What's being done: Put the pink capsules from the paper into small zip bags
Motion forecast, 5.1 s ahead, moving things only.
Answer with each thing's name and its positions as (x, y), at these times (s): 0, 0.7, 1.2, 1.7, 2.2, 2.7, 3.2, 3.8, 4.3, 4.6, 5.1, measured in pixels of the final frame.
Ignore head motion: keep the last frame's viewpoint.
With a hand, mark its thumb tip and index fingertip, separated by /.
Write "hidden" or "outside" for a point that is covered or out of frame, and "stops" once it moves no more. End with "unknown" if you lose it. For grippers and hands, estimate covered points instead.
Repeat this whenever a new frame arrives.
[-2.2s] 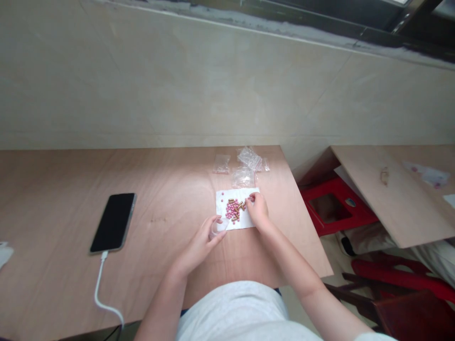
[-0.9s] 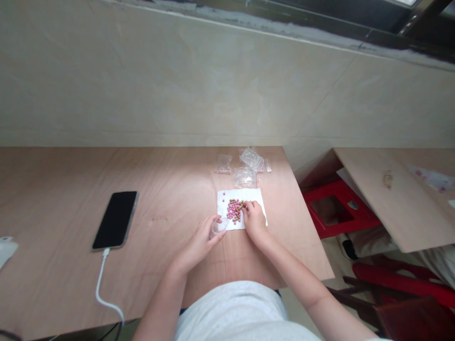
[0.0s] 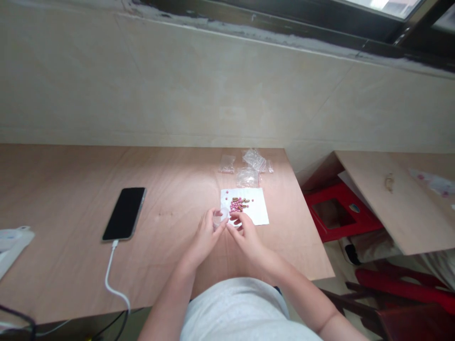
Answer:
small clear zip bag: (221, 221) (228, 242) (226, 235) (230, 239) (227, 239) (228, 241) (228, 240) (223, 242) (216, 237) (202, 214) (210, 211)
left hand: (226, 221)/(221, 213) (221, 226)/(224, 226) (218, 227)/(221, 227) (224, 231)/(227, 231) (225, 231)/(229, 230) (228, 234)/(230, 241) (228, 235)/(226, 243) (217, 231)/(217, 237) (208, 231)/(209, 234) (194, 212)/(194, 213) (189, 217)/(187, 213)
right hand: (230, 225)/(230, 215) (233, 229)/(230, 229) (235, 231)/(235, 224) (241, 223)/(241, 229) (233, 227)/(232, 230) (229, 232)/(230, 235) (233, 231)/(234, 233) (231, 230)/(236, 232) (226, 230)/(230, 231) (246, 188)/(248, 187) (254, 182)/(255, 180)

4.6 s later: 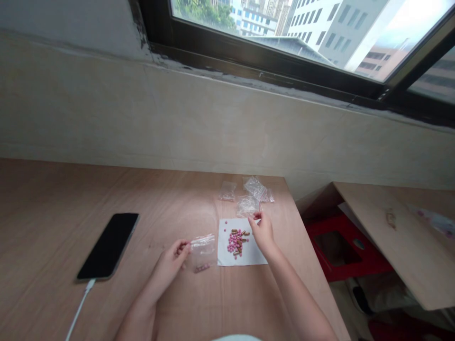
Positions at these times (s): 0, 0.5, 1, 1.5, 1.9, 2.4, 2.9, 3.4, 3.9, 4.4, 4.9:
small clear zip bag: (203, 254) (212, 247) stops
small clear zip bag: (248, 206) (246, 207) (254, 232) (233, 297) (230, 279) (228, 279) (214, 274) (218, 268) stops
small pink capsule: (255, 234) (255, 234) (255, 234) (255, 234) (255, 234) (255, 234) (255, 234) (230, 254) hidden hidden hidden
left hand: (192, 247)/(191, 248) (186, 253)/(184, 247) (201, 262)/(203, 260) (235, 293)/(240, 300) (224, 278)/(225, 276) (233, 294)/(234, 263) (221, 280)/(220, 258) (226, 275)/(224, 253) (225, 274)/(222, 254) (227, 274)/(225, 253) (228, 274)/(227, 252)
right hand: (250, 220)/(252, 219) (257, 212)/(259, 211) (261, 236)/(263, 239) (231, 286)/(236, 293) (236, 282)/(240, 286) (238, 269)/(241, 280) (258, 235)/(255, 235) (235, 256)/(232, 250) (250, 242)/(247, 243) (250, 236)/(249, 233) (249, 239)/(247, 239)

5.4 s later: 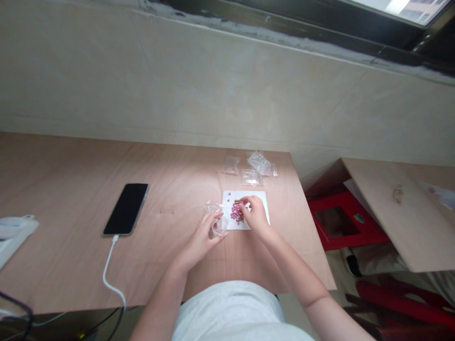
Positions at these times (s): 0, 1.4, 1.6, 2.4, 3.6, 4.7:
small clear zip bag: (220, 224) (214, 220) (215, 219) (221, 228) (219, 222) (226, 235)
left hand: (226, 233)/(226, 215) (221, 229)/(218, 213) (222, 228)/(220, 212) (228, 237)/(225, 218) (225, 230)/(223, 214) (219, 229)/(219, 231)
right hand: (242, 206)/(239, 204) (230, 201)/(228, 202) (224, 207)/(223, 208) (237, 209)/(233, 208) (231, 211)/(230, 210) (235, 216)/(238, 224)

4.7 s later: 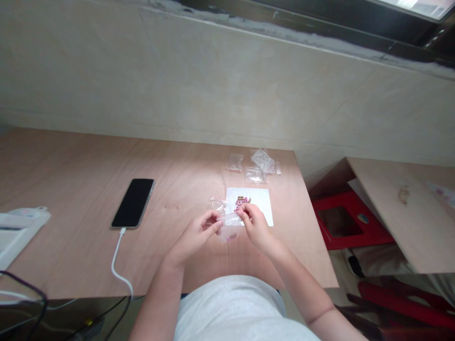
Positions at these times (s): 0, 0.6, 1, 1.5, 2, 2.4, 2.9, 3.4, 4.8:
small clear zip bag: (230, 228) (227, 234) (226, 223) (219, 226) (214, 205) (218, 202) stops
small clear zip bag: hidden hidden hidden hidden (252, 172) (252, 174) (248, 204) (232, 228) (221, 219)
left hand: (223, 223)/(222, 225) (229, 224)/(231, 233) (220, 221)/(223, 226) (213, 218)/(213, 224) (207, 203)/(207, 204) (200, 208)/(196, 202) (228, 219)/(232, 220) (234, 230)/(228, 240) (226, 226)/(225, 209)
right hand: (239, 211)/(241, 219) (229, 222)/(232, 227) (236, 219)/(238, 222) (231, 221)/(231, 224) (249, 188)/(251, 186) (261, 179)/(262, 181) (255, 208)/(259, 214) (236, 231)/(241, 240) (255, 211)/(252, 208)

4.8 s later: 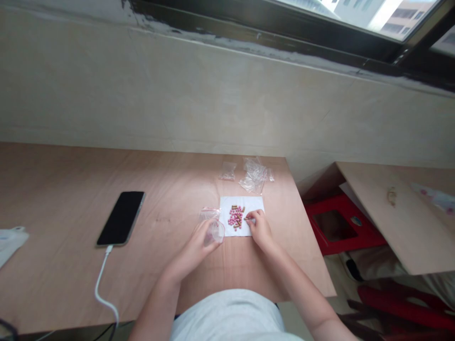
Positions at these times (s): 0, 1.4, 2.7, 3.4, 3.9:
right hand: (250, 220)/(247, 218) (237, 233)/(236, 231) (231, 226)/(227, 225) (234, 225)/(229, 226) (236, 224)/(231, 223)

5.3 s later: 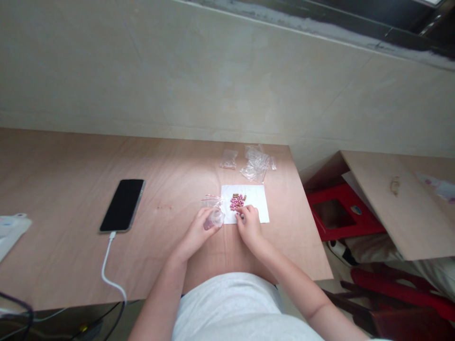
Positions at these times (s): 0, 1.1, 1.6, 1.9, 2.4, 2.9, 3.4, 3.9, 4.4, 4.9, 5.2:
small clear zip bag: (215, 219) (224, 222) (228, 231) (229, 232) (225, 232) (225, 231) (226, 235) (227, 240) (227, 232) (225, 231) (229, 233)
left hand: (221, 224)/(221, 211) (226, 229)/(227, 217) (222, 233)/(224, 223) (221, 229)/(221, 225) (224, 228)/(223, 231) (220, 227)/(222, 228) (226, 230)/(225, 238) (228, 232)/(225, 242) (223, 229)/(223, 233) (219, 226)/(218, 233) (226, 229)/(225, 236)
right hand: (240, 216)/(235, 213) (237, 219)/(235, 215) (243, 227)/(240, 218) (243, 226)/(238, 217) (231, 231)/(230, 231) (233, 229)/(232, 230) (229, 232)/(230, 233) (233, 233)/(235, 234) (237, 226)/(241, 227) (234, 229)/(237, 230) (233, 229)/(236, 231)

